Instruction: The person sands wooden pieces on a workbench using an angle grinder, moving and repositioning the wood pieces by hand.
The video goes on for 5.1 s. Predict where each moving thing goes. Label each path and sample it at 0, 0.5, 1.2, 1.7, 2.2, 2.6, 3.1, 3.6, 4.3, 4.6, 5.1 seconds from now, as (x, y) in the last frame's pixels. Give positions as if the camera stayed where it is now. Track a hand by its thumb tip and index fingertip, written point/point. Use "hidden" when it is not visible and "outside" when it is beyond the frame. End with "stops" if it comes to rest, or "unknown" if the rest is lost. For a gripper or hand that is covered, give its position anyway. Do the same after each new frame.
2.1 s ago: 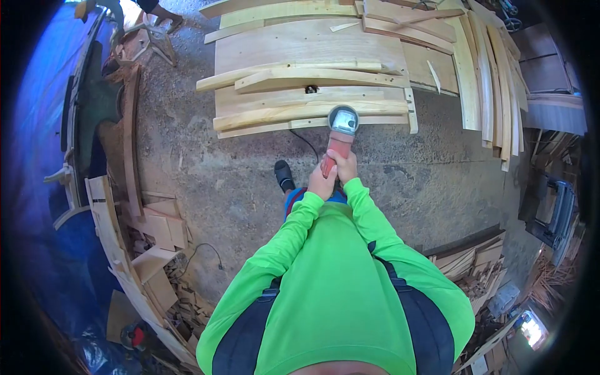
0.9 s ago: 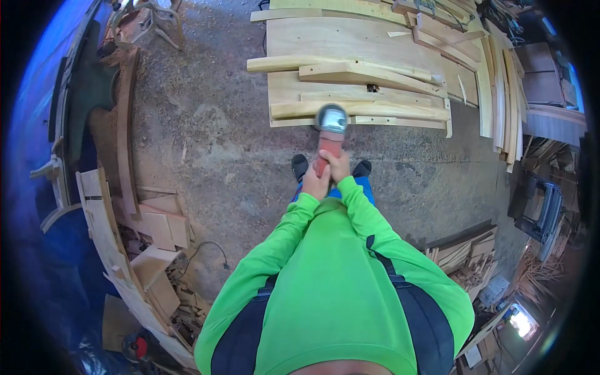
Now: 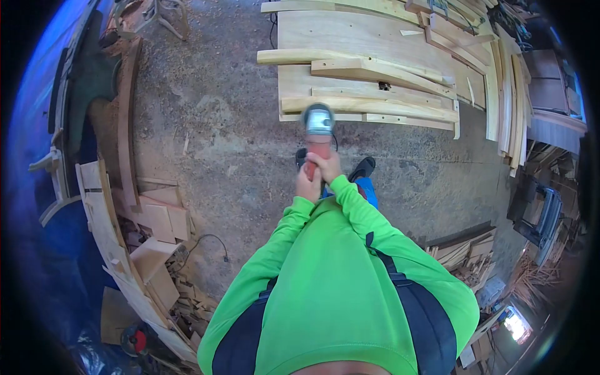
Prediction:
red angle grinder: (319, 143) (347, 139) (438, 199) (442, 208) (446, 194) (443, 196) (447, 200) (410, 157) (326, 130) (327, 127) (321, 130)
long rounded curved wooden piece: (372, 106) (372, 106) (386, 107) (384, 108) (383, 106) (383, 106) (381, 107) (372, 105) stops
left hand: (318, 167)/(315, 162) (344, 163)/(336, 155) (321, 113)/(315, 94) (323, 108)/(303, 88) (321, 103)/(297, 104) (321, 114)/(311, 91) (319, 115)/(312, 94) (327, 123)/(311, 102) (320, 153)/(322, 154) (321, 149)/(323, 152) (313, 152)/(316, 154)
right hand: (309, 155)/(311, 154) (341, 145)/(338, 146) (447, 197)/(436, 190) (452, 207)/(442, 201) (453, 192)/(444, 187) (449, 194)/(440, 189) (453, 196)/(444, 193) (410, 155)/(404, 154) (321, 128)/(320, 134) (324, 124)/(321, 132) (313, 128)/(311, 132)

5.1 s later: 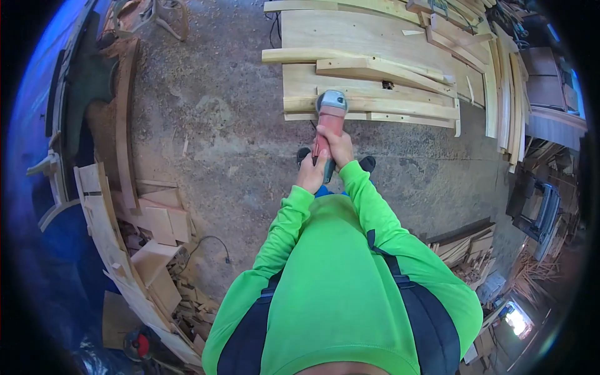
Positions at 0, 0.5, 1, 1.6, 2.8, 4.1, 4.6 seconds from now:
red angle grinder: (329, 128) (327, 131) (320, 134) (364, 136) (413, 135) (446, 141) (447, 146)
left hand: (322, 151)/(323, 153) (320, 158)/(321, 156) (321, 159)/(321, 156) (364, 157)/(360, 154) (412, 156)/(406, 152) (449, 159)/(441, 154) (449, 164)/(440, 155)
right hand: (322, 126)/(319, 131) (319, 135)/(318, 137) (313, 140)/(315, 138) (361, 140)/(357, 139) (415, 138)/(409, 137) (447, 146)/(442, 142) (446, 151)/(442, 147)

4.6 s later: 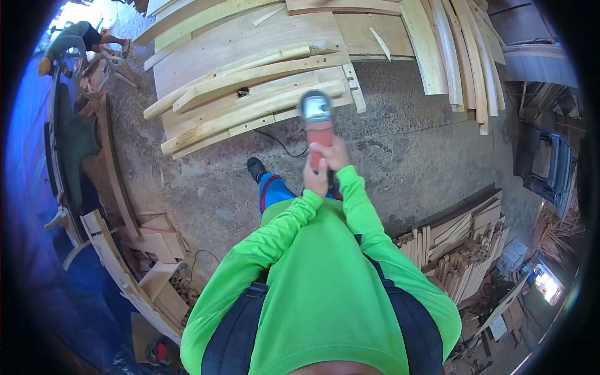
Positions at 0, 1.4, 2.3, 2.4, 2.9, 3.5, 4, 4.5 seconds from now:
red angle grinder: (320, 136) (240, 160) (229, 157) (218, 160) (194, 172) (184, 172) (168, 175) (173, 174)
left hand: (323, 159)/(317, 149) (250, 178)/(255, 172) (226, 181)/(228, 172) (217, 183)/(220, 174) (194, 193)/(199, 186) (182, 193)/(190, 187) (173, 191)/(182, 189) (179, 191)/(188, 190)
right hand: (313, 145)/(314, 139) (235, 169)/(241, 160) (219, 166)/(223, 163) (209, 170)/(214, 166) (184, 182)/(190, 177) (179, 179)/(188, 176) (159, 185)/(168, 179) (163, 182)/(172, 176)

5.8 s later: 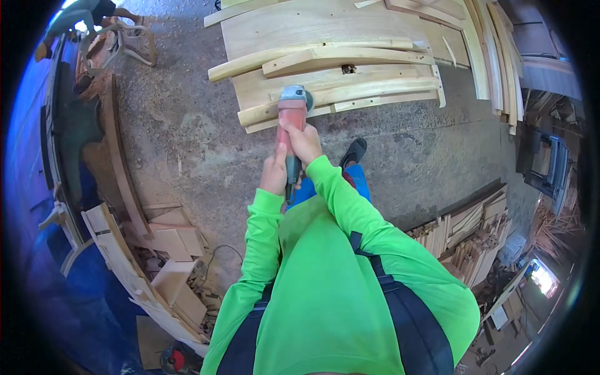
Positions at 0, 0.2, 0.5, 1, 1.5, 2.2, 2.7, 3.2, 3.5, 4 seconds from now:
red angle grinder: (292, 129) (283, 130) (272, 136) (258, 148) (300, 138) (379, 119) (426, 116) (434, 118) (418, 119) (434, 116)
left hand: (279, 146)/(295, 163) (277, 143)/(297, 162) (264, 147)/(287, 164) (265, 166)/(274, 169) (306, 163)/(303, 157) (389, 143)/(379, 137) (427, 138)/(417, 132) (431, 140)/(422, 133) (424, 139)/(415, 133) (440, 137)/(431, 128)
right hand: (282, 123)/(282, 131) (276, 126)/(279, 131) (263, 132)/(270, 137) (251, 152)/(257, 147) (291, 152)/(295, 144) (375, 129)/(371, 123) (425, 123)/(420, 119) (434, 123)/(431, 120) (421, 126)/(417, 120) (434, 122)/(431, 117)

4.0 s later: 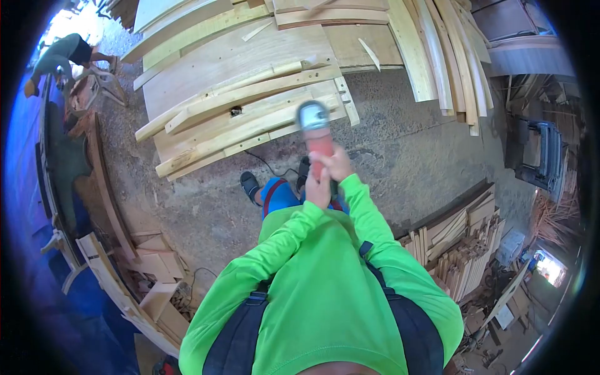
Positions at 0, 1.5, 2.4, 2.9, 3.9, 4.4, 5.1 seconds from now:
red angle grinder: (319, 144) (191, 193) (294, 216) (323, 251) (167, 198) (199, 187) (197, 184)
left hand: (325, 169)/(321, 158) (196, 215)/(202, 207) (166, 177)/(153, 166) (161, 178)/(159, 167) (166, 211)/(174, 207) (196, 202)/(209, 199) (192, 201)/(202, 199)
right hand: (314, 152)/(316, 146) (183, 207)/(189, 197) (287, 218)/(295, 208) (322, 252)/(325, 241) (161, 203)/(168, 197) (188, 191)/(195, 188) (186, 184)/(193, 185)

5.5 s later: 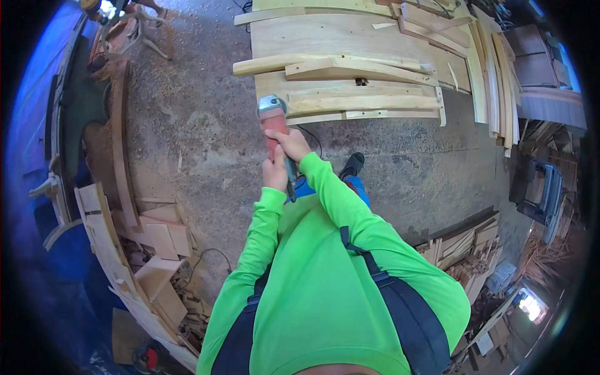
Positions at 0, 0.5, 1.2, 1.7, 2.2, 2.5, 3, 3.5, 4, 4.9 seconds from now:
red angle grinder: (277, 135) (343, 132) (412, 129) (444, 131) (435, 131) (436, 132) (430, 134) (353, 140) (292, 148) (309, 144)
left hand: (279, 148)/(287, 156) (343, 150)/(343, 151) (409, 148)/(404, 150) (442, 144)/(437, 142) (438, 148)/(431, 146) (436, 149)/(429, 145) (425, 151)/(419, 148) (355, 159)/(352, 159) (294, 166)/(297, 162) (304, 167)/(303, 162)
right hand: (268, 132)/(270, 136) (336, 136)/(336, 134) (413, 131)/(409, 129) (444, 130)/(439, 131) (436, 135)/(431, 134) (436, 136)/(431, 135) (427, 139)/(424, 138) (353, 148)/(352, 142) (286, 159)/(290, 153) (297, 155)/(299, 151)

